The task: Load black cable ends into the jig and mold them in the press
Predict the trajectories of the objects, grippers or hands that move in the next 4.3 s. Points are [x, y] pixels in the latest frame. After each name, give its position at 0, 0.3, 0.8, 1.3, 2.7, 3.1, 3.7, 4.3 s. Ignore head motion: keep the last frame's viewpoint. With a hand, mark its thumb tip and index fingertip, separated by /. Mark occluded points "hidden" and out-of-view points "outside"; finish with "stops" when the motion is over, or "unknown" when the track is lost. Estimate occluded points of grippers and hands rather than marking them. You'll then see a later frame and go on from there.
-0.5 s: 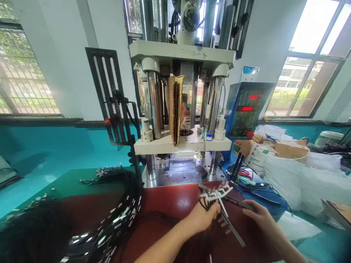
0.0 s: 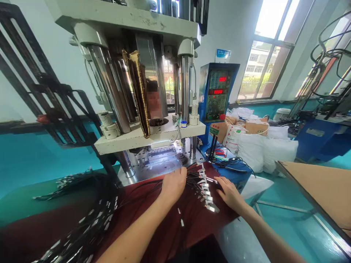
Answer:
bunch of black cables with molded ends: [165, 188] [165, 190] [168, 193] [170, 192] [168, 195] stops
white plastic runner strip: [206, 188] [204, 187] [208, 191] [224, 197] hidden hidden hidden hidden
left hand: [180, 175]/[182, 175] [180, 177]/[182, 176] [183, 181]/[184, 181] [186, 181]/[187, 180] [182, 183]/[184, 181] [182, 184]/[184, 182] [184, 187]/[186, 184] [187, 189]/[187, 190]
right hand: [220, 190]/[214, 179] [214, 189]/[204, 179] [208, 183]/[203, 177] [235, 183]/[229, 182] unknown

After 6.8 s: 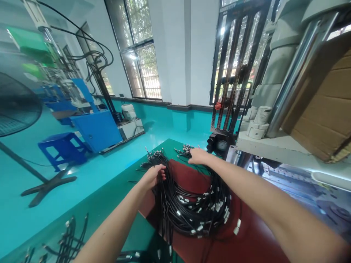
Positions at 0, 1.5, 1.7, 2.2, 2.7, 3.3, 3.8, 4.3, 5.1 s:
single black cable with clear plug: hidden [194, 173] [199, 181] [256, 230] outside outside outside [307, 258] hidden
left hand: [164, 162]/[166, 166] [186, 138]/[185, 138] [192, 143]/[188, 144] [251, 243]/[244, 241] outside [239, 190]/[246, 188] [213, 160]/[214, 157] [174, 206]/[175, 210] [187, 224]/[186, 229]
right hand: [189, 158]/[190, 155] [208, 209]/[209, 210] [223, 221]/[224, 226] [264, 224]/[257, 226] [284, 249]/[285, 262] outside outside [293, 244]/[295, 260] [201, 154]/[198, 150]

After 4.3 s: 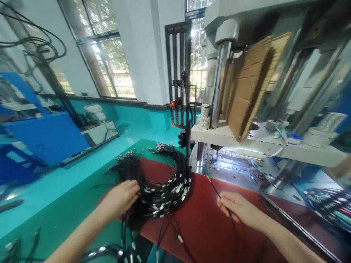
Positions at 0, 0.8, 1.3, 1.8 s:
metal jig bar with connector pins: hidden hidden [296, 251] [306, 255]
left hand: [137, 196]/[138, 199] [149, 207]/[148, 212] [161, 218]/[168, 205] outside
right hand: [218, 198]/[220, 208] [167, 148]/[164, 145] [302, 250]/[290, 241] outside

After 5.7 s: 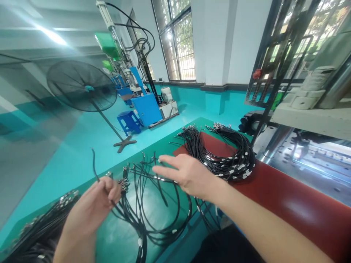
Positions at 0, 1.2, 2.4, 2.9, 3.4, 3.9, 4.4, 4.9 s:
single black cable with metal tip: [114, 205] [161, 149] hidden [327, 231] outside outside outside outside
left hand: [108, 182]/[109, 189] [183, 125]/[189, 125] [192, 154]/[192, 153] unknown
right hand: [176, 172]/[156, 171] [211, 233]/[202, 214] unknown

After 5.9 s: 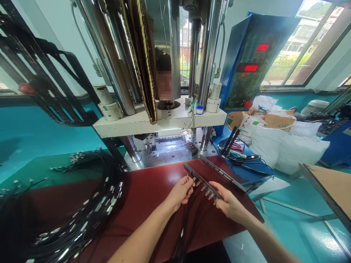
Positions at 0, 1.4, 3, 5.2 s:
metal jig bar with connector pins: [203, 183] [205, 184] [191, 155] hidden
single black cable with metal tip: [185, 201] [185, 204] [183, 191] [167, 166]
set of black cables with bare connectors: [193, 219] [194, 221] [188, 196] [172, 167]
left hand: [196, 179]/[194, 185] [198, 178]/[195, 185] [185, 165]/[186, 165] [170, 144]/[171, 147]
right hand: [219, 201]/[208, 187] [221, 208]/[208, 186] [216, 162]/[206, 158] [182, 142]/[179, 142]

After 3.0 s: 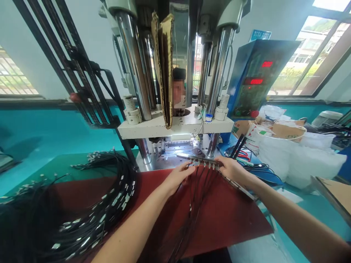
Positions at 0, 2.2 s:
single black cable with metal tip: [192, 194] [175, 170]
set of black cables with bare connectors: [197, 199] [180, 171]
left hand: [195, 168]/[195, 168] [178, 149]/[179, 152]
right hand: [224, 167]/[214, 163] [189, 148]/[187, 148]

